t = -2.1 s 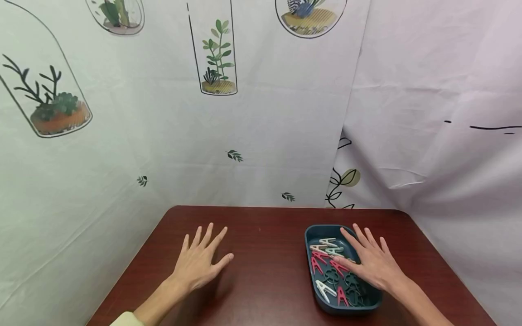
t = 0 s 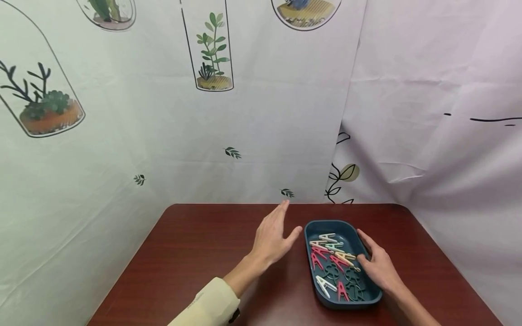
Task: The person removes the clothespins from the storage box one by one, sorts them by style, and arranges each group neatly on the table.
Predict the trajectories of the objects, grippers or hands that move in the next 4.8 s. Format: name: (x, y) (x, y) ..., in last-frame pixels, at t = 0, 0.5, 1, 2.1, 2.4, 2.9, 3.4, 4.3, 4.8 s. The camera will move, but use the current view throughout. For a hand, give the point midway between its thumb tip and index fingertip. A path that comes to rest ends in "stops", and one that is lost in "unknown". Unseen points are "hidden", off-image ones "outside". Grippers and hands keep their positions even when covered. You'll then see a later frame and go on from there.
left hand: (292, 216) (314, 225) (335, 239) (350, 259) (351, 267) (353, 272) (355, 275) (354, 277) (358, 278)

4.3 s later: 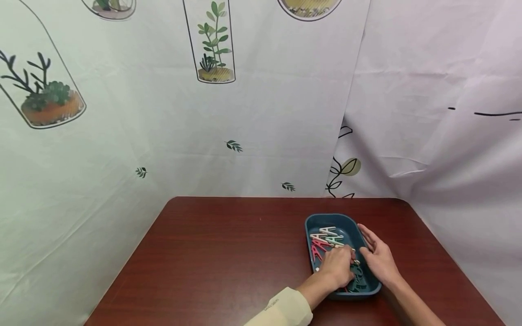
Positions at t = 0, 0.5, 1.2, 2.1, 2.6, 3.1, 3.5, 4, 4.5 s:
red clothespin: hidden hidden hidden hidden hidden (347, 259) (346, 261) (340, 250) (318, 234)
left hand: (353, 270) (358, 271) (361, 276) (358, 268) (352, 262) (347, 260) (343, 253) (332, 244) (308, 232)

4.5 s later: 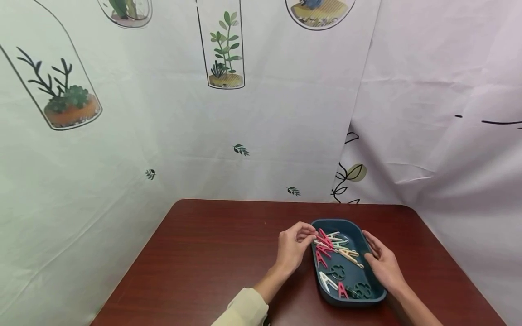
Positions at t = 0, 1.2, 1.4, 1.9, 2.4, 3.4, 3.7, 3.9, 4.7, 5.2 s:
red clothespin: (324, 238) (275, 226) (273, 226) (270, 229) stops
left hand: (314, 235) (265, 229) (263, 229) (260, 231) (258, 233) (258, 234) (258, 233) (257, 229) (282, 209) (309, 217)

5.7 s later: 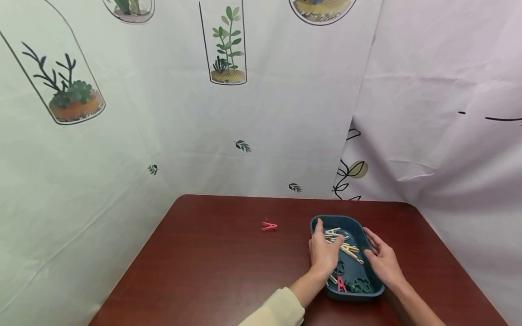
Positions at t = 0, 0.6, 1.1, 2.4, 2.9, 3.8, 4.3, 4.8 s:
red clothespin: hidden hidden hidden hidden (349, 253) (359, 245) (360, 240) (342, 227)
left hand: (330, 229) (332, 236) (332, 238) (338, 249) (346, 248) (353, 239) (352, 233) (333, 220)

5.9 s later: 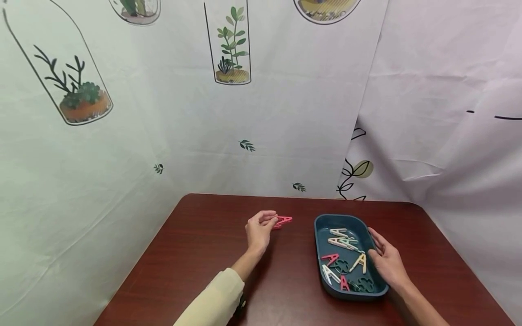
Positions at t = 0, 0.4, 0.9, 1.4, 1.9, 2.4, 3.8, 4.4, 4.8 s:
red clothespin: (284, 220) (277, 227) (274, 235) stops
left hand: (274, 216) (266, 225) (264, 232) (264, 233) (265, 234) (264, 234) (296, 209) (337, 241) (336, 249)

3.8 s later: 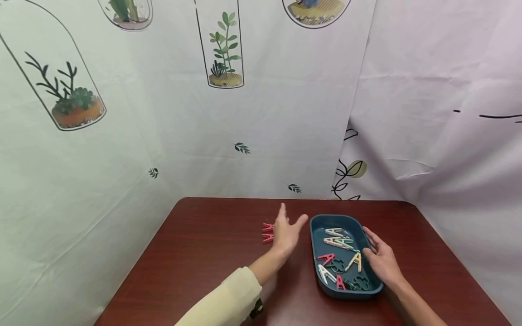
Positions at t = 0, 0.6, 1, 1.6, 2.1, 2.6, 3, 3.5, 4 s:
red clothespin: (327, 259) (327, 259) (327, 259) (338, 252) (342, 255) (346, 255) (349, 257) (352, 254) (354, 252)
left hand: (291, 210) (332, 241) (331, 248) (335, 250) (337, 250) (341, 254) (344, 253) (349, 251) (354, 246)

